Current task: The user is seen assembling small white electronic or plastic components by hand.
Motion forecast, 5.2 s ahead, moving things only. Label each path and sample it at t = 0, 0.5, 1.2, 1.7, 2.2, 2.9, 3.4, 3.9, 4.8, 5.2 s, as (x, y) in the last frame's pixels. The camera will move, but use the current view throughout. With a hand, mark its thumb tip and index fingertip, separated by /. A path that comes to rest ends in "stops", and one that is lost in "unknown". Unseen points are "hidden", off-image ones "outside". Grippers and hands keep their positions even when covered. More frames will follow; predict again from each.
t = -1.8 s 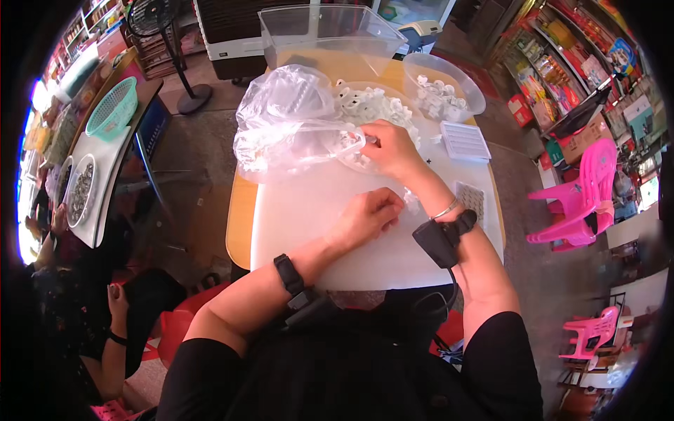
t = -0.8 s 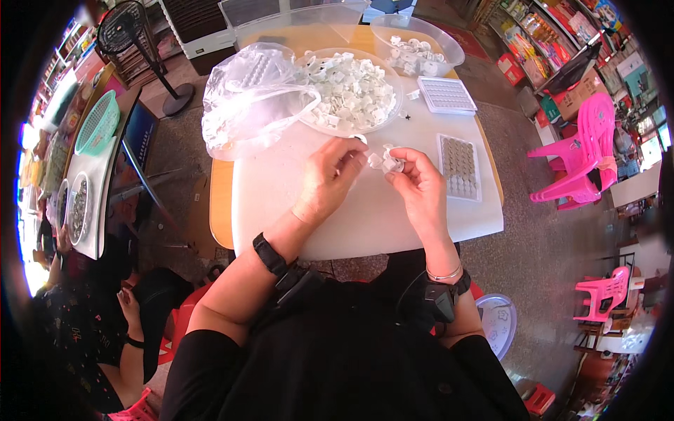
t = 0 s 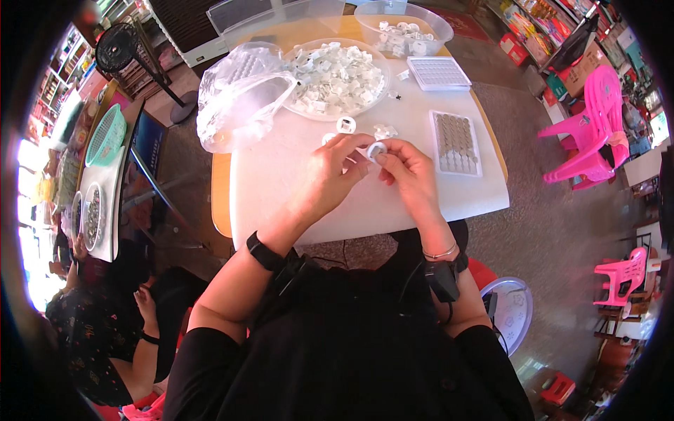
round white plastic housing: (376, 153) (378, 153) (385, 159) (370, 159) (368, 164) (366, 165) (369, 168) (371, 167) (364, 166) (373, 168)
left hand: (366, 164)/(372, 141) (372, 160)/(378, 143) (376, 160)/(389, 152) (359, 155)/(373, 153) (354, 159)/(374, 156) (356, 159)/(376, 155) (357, 161)/(378, 160) (362, 161)/(383, 163) (353, 160)/(371, 159) (360, 163)/(378, 160)
right hand: (382, 156)/(378, 147) (396, 154)/(388, 147) (390, 155)/(393, 158) (455, 151)/(455, 150) (466, 153)/(466, 151) (381, 165)/(380, 159) (383, 171)/(383, 163) (380, 169)/(383, 162) (477, 162)/(477, 157) (400, 168)/(404, 163)

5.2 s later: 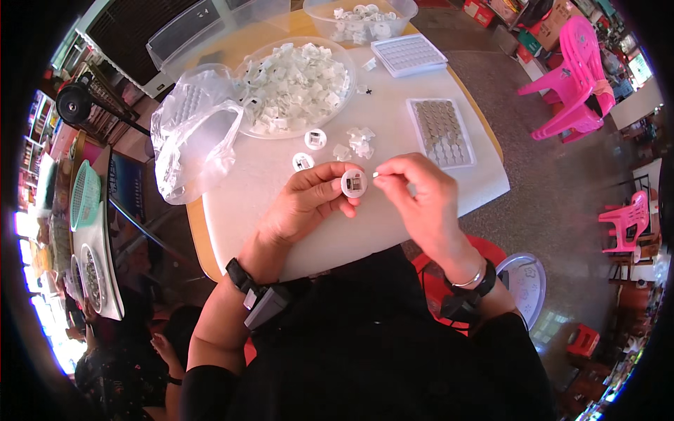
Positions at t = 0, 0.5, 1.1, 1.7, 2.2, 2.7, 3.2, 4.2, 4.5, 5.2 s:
round white plastic housing: (354, 183) (357, 190) (361, 198) (359, 192) (354, 185) (355, 189) (360, 177) (356, 174) (354, 172) (349, 169)
silver button battery: (375, 175) (362, 190) hidden hidden hidden hidden hidden hidden hidden hidden
left hand: (338, 181)/(357, 171) (348, 184)/(365, 180) (355, 191)/(367, 190) (350, 187)/(367, 183) (346, 180)/(362, 178) (342, 176)/(361, 174) (348, 180)/(365, 168) (346, 175)/(358, 168) (344, 174)/(358, 164) (339, 173)/(352, 161)
right hand: (385, 178)/(388, 173) (370, 189)/(373, 189) (371, 193)/(371, 185) (369, 190)/(364, 181) (369, 193)/(364, 179) (371, 178)/(365, 168) (376, 169)/(369, 174) (382, 154)/(386, 154) (379, 159)/(372, 151) (384, 180)/(379, 179)

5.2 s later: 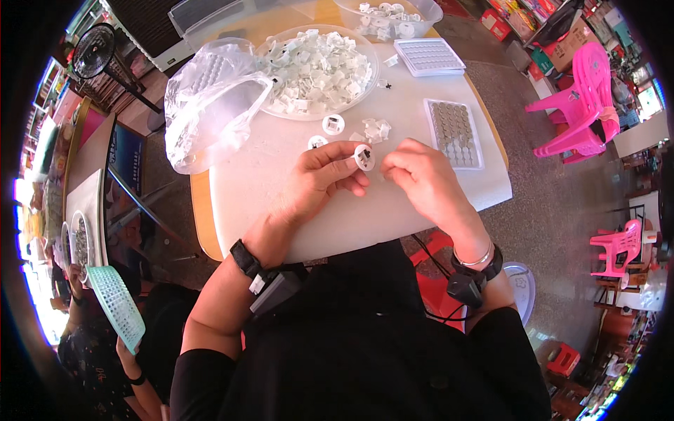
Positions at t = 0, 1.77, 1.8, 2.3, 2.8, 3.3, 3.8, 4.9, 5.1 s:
round white plastic housing: (364, 158) (363, 157) (363, 157) (371, 170) (372, 173) (374, 174) (372, 172) (356, 167) (356, 169)
left hand: (355, 160)/(367, 151) (350, 159)/(364, 150) (350, 159)/(364, 150) (360, 170)/(377, 159) (363, 173)/(380, 162) (369, 179)/(381, 164) (364, 174)/(372, 163) (349, 172)/(356, 165) (350, 172)/(355, 165)
right hand: (396, 173)/(391, 172) (399, 180)/(394, 171) (399, 180)/(394, 170) (393, 177)/(385, 169) (393, 180)/(388, 172) (388, 178)/(386, 167) (382, 177)/(386, 165) (367, 171)/(374, 163) (368, 172)/(372, 163)

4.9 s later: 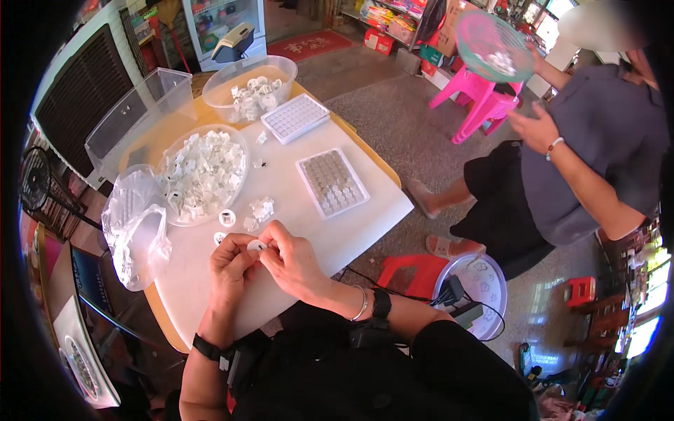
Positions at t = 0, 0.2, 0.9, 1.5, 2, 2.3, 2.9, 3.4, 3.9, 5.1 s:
round white plastic housing: (257, 246) (258, 247) (260, 242) (269, 246) (272, 247) (273, 244) (253, 238) (260, 238) (263, 211) hidden
green plastic basket: hidden hidden (242, 22) (213, 39) (200, 97) (195, 87) (254, 8) hidden hidden hidden
left hand: (255, 252)/(257, 244) (255, 251)/(257, 244) (256, 244)/(260, 238) (266, 250)/(270, 242) (268, 250)/(274, 241) (270, 248)/(275, 239) (250, 238)/(254, 231) (258, 240)/(260, 233) (250, 237)/(259, 234) (232, 228)/(240, 211)
right hand: (266, 246)/(268, 238) (269, 246)/(269, 237) (247, 144)/(250, 126) (243, 66)/(243, 72) (237, 132)/(234, 125) (233, 144)/(228, 135) (240, 179)/(233, 164) (268, 235)/(269, 232) (272, 199)/(272, 198) (253, 221)/(251, 212)

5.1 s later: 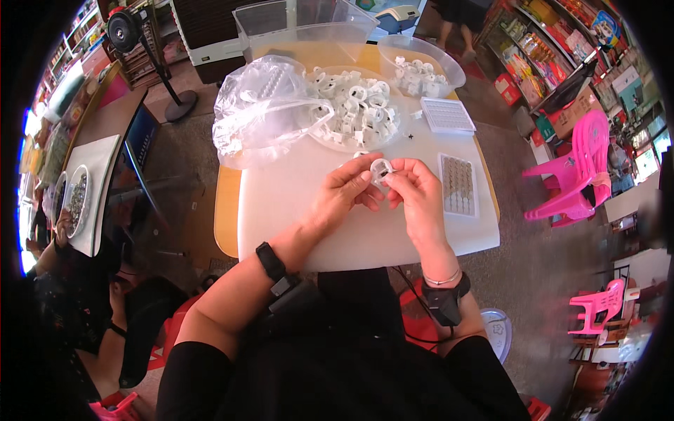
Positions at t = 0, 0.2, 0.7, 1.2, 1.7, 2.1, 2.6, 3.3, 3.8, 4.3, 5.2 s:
round white plastic housing: (381, 171) (380, 177) (388, 190) (388, 197) (389, 198) (368, 178) (376, 190) (382, 199) (386, 205) (383, 213) (388, 203)
left hand: (365, 169)/(376, 160) (363, 170)/(379, 163) (373, 185)/(393, 179) (374, 198)/(394, 183) (376, 196)/(392, 189) (355, 175)/(373, 175) (365, 186)/(380, 183) (373, 192)/(389, 189) (377, 199)/(392, 197) (375, 208)/(388, 207) (378, 199)/(391, 194)
right hand: (390, 175)/(390, 167) (393, 185)/(392, 181) (399, 193)/(401, 189) (403, 204)/(404, 193) (398, 204)/(396, 200) (468, 186)/(468, 184) (453, 191)/(454, 190) (397, 204)/(399, 198) (398, 215)/(399, 204) (391, 211)/(394, 206) (421, 204)/(419, 198)

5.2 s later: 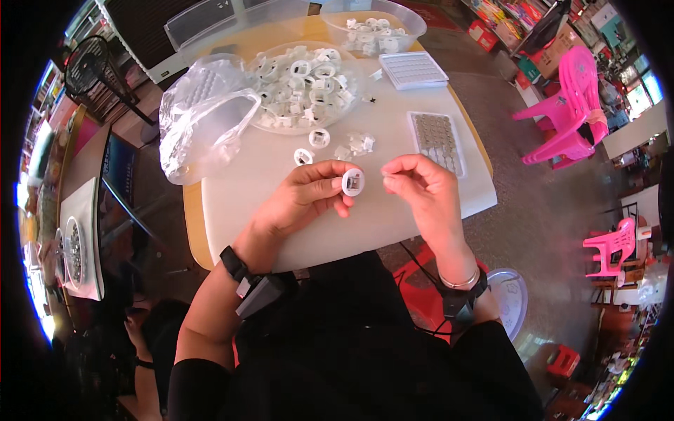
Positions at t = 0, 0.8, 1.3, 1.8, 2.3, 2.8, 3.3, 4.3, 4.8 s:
right hand: (391, 175)/(388, 169) (365, 191)/(359, 171) (359, 197)/(352, 179) (371, 184)/(369, 174) (366, 191)/(361, 178) (365, 184)/(364, 182) (366, 185)/(364, 184) (363, 183)/(357, 174) (357, 192)/(360, 184)

